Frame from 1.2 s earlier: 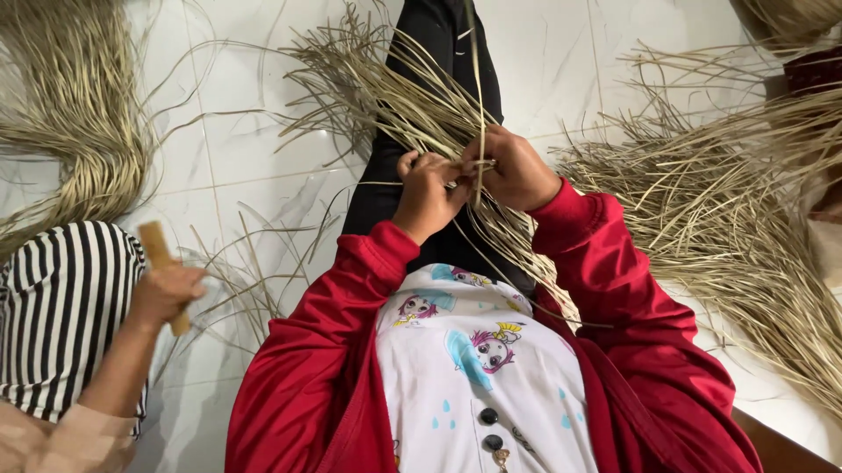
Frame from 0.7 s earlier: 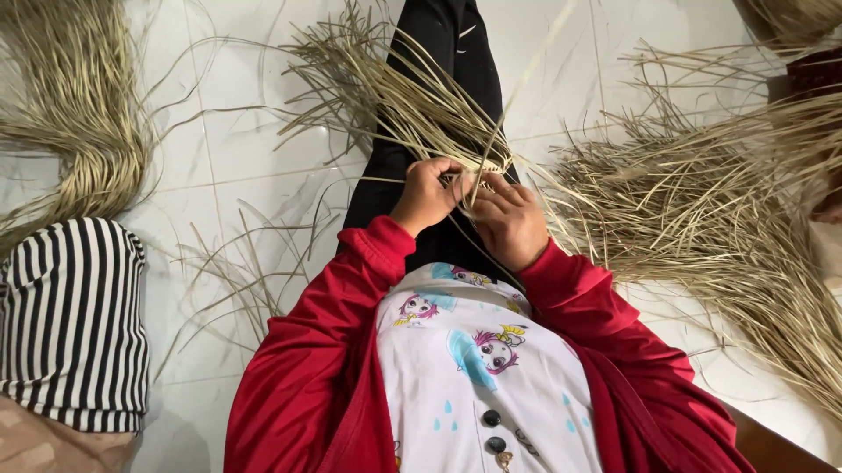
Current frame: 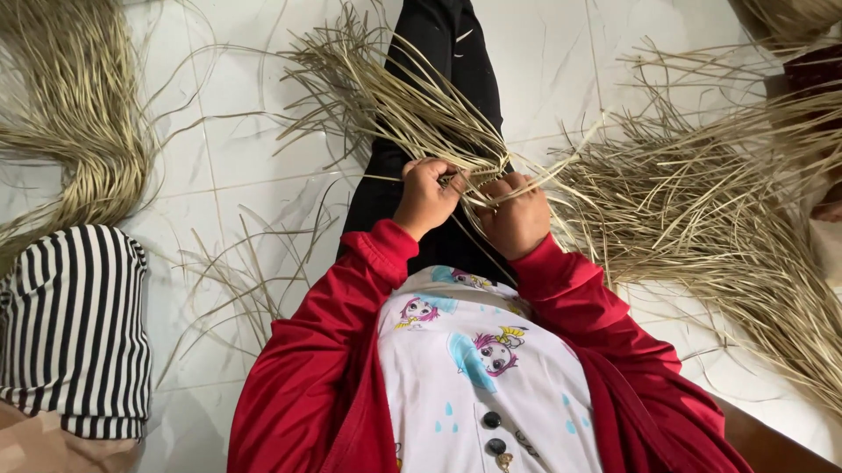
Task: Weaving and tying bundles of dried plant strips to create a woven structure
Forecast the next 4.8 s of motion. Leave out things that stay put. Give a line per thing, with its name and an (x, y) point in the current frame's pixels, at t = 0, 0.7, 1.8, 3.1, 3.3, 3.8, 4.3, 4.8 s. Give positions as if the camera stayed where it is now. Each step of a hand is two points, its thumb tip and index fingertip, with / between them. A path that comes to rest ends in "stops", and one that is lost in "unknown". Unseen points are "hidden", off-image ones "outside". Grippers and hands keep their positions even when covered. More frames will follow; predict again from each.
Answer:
right hand: (486, 206)/(485, 194) (481, 204)/(483, 196) (475, 183)/(470, 186) (466, 209)/(467, 203) (464, 202)/(461, 203) (468, 195)/(478, 199) (460, 203)/(465, 202) (475, 179)/(470, 163)

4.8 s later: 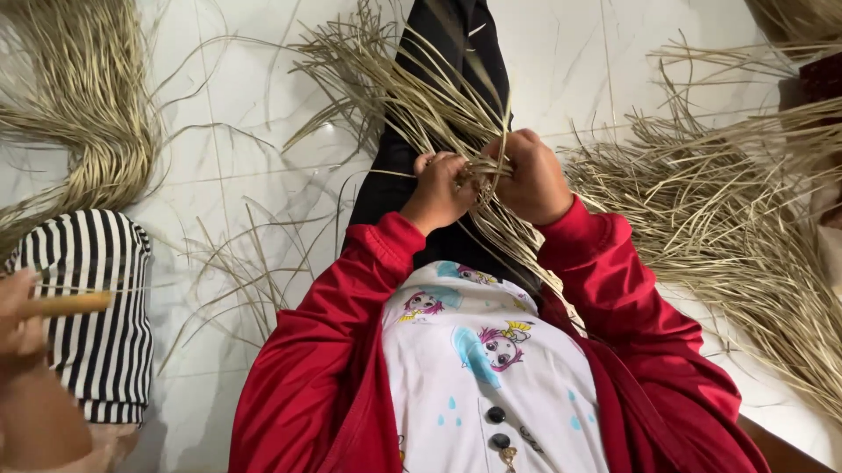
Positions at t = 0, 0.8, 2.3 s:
left hand: (479, 183)/(468, 184) (477, 174)/(459, 161) (482, 168)/(474, 170)
right hand: (486, 178)/(481, 161) (483, 167)/(477, 168) (490, 205)/(487, 213)

